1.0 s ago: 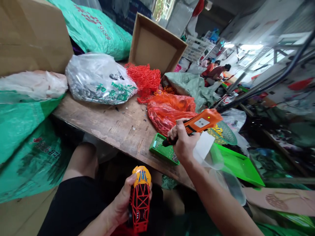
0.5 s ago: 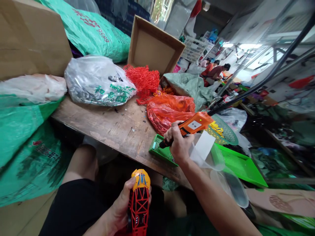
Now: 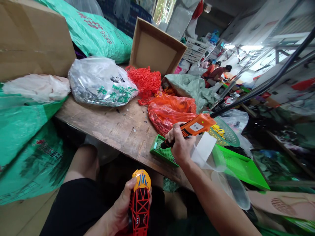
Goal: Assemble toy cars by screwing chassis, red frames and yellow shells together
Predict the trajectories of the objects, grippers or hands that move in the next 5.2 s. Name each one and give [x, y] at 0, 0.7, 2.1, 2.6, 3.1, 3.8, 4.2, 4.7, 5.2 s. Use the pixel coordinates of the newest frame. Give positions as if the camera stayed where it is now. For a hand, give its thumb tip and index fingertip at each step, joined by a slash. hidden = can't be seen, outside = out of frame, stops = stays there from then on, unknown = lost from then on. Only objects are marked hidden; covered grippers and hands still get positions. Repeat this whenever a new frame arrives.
toy car with red frame and yellow hood: [141, 202] [140, 202] [143, 204] [143, 204] [143, 206] [144, 211] [147, 209] [146, 207] [145, 205]
orange and black electric screwdriver: [188, 130] [188, 130] [188, 174] [183, 173] [182, 173] [180, 174] [216, 147] [190, 126] [189, 126]
left hand: [137, 176]/[150, 193] [137, 176]/[150, 193] [138, 176]/[150, 191] [138, 176]/[150, 189] [138, 177]/[149, 188] [141, 181]/[148, 188] stops
right hand: [174, 123]/[177, 127] [173, 123]/[176, 127] [159, 166]/[161, 171] [155, 167]/[159, 170] [154, 167]/[158, 171] [153, 166]/[158, 171] [185, 136]/[186, 141] [176, 119]/[179, 124] [174, 120]/[178, 125]

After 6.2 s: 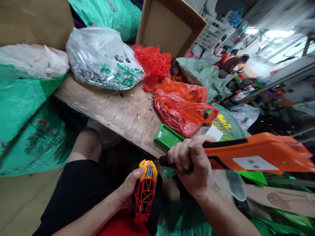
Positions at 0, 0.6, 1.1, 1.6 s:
orange and black electric screwdriver: [229, 155] [217, 163] [209, 162] [202, 154]
right hand: [194, 142]/[193, 149] [182, 152]/[182, 157] [178, 148]/[180, 159] [177, 144]/[178, 149]

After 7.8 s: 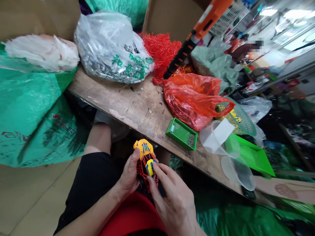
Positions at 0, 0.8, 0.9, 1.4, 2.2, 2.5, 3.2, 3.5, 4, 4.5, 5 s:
toy car with red frame and yellow hood: [146, 164] [147, 166] [147, 166] [146, 167] [147, 166] [147, 167] [150, 169] [151, 170] [151, 172] [147, 171] [144, 170]
small yellow and blue roof shell: [151, 167] [152, 167] [152, 167] [151, 168] [153, 167] [152, 169] [154, 170] [155, 171] [155, 173] [149, 170] [146, 171]
left hand: [140, 146]/[153, 153] [141, 148]/[152, 155] [141, 148]/[152, 154] [140, 148]/[151, 156] [142, 148]/[152, 155] [142, 148]/[152, 155] [142, 149]/[157, 155] [143, 150]/[157, 156] [145, 150]/[158, 157] [139, 149]/[154, 157] [137, 148]/[152, 152]
right hand: [154, 176]/[152, 165] [154, 174]/[151, 168] [154, 173]/[151, 168] [152, 175]/[149, 170] [154, 172]/[153, 170] [153, 174]/[152, 173] [154, 175]/[155, 170] [154, 175]/[155, 171] [157, 171]/[158, 168] [150, 168]/[155, 153] [146, 169]/[146, 160]

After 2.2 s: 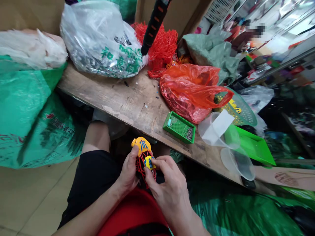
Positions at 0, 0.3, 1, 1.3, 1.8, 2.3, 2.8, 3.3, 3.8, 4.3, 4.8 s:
toy car with red frame and yellow hood: [144, 162] [144, 163] [148, 164] [149, 165] [149, 167] [145, 166] [141, 165] [142, 167] [140, 167] [141, 168] [141, 170]
small yellow and blue roof shell: [149, 163] [148, 164] [151, 165] [152, 166] [152, 168] [146, 166] [143, 166] [143, 168] stops
left hand: [137, 144]/[149, 150] [138, 144]/[149, 150] [139, 145]/[154, 150] [140, 146]/[154, 151] [141, 146]/[155, 153] [136, 145]/[151, 152] [133, 144]/[149, 148] [131, 149]/[147, 153] [141, 164]/[143, 157] [145, 169]/[144, 157] [146, 169]/[144, 159]
right hand: [151, 167]/[149, 165] [150, 169]/[148, 168] [151, 170]/[151, 165] [151, 170]/[152, 166] [154, 166]/[155, 163] [147, 163]/[152, 149] [143, 164]/[143, 156] [143, 166]/[145, 156] [144, 167]/[143, 156] [143, 168]/[144, 158] [145, 170]/[145, 159]

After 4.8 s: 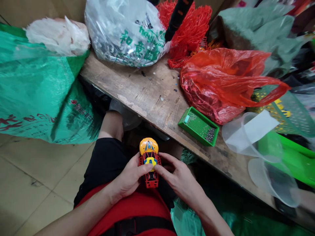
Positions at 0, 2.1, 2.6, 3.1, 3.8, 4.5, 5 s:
toy car with red frame and yellow hood: [150, 163] [159, 160] [160, 161] [160, 163] [164, 161] [163, 163] [164, 164]
orange and black electric screwdriver: [182, 9] [264, 89] [256, 92] [294, 89] [289, 117] [281, 171] [278, 172]
small yellow and blue roof shell: [151, 163] [159, 164] [160, 164] [161, 163] [165, 162] [165, 163] [166, 165]
left hand: [154, 163]/[154, 152] [164, 163]/[162, 157] unknown
right hand: [154, 164]/[154, 153] [247, 74]/[242, 83] [240, 77]/[237, 85] [270, 73]/[259, 85] unknown

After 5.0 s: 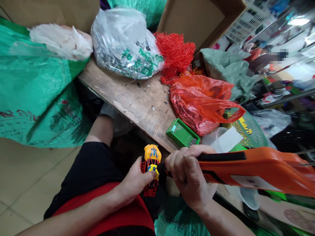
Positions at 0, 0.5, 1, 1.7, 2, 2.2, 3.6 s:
toy car with red frame and yellow hood: [151, 170] [150, 173] [152, 170] [148, 169] [147, 168] [147, 168] [149, 163]
orange and black electric screwdriver: [231, 168] [224, 172] [234, 158] [237, 109] [230, 109] [227, 110] [262, 182]
small yellow and blue roof shell: [153, 172] [153, 174] [155, 172] [150, 169] [149, 168] [149, 168] [151, 163]
left hand: [159, 171]/[154, 161] [157, 174]/[152, 164] [159, 171]/[153, 161] [154, 167]/[150, 162] [153, 166]/[150, 162] [153, 166]/[150, 162] [156, 161]/[152, 158]
right hand: [185, 157]/[188, 157] [180, 160]/[183, 164] [196, 145]/[196, 146] [222, 100]/[219, 106] [217, 99]/[213, 105] [212, 99]/[212, 105] [222, 162]/[219, 164]

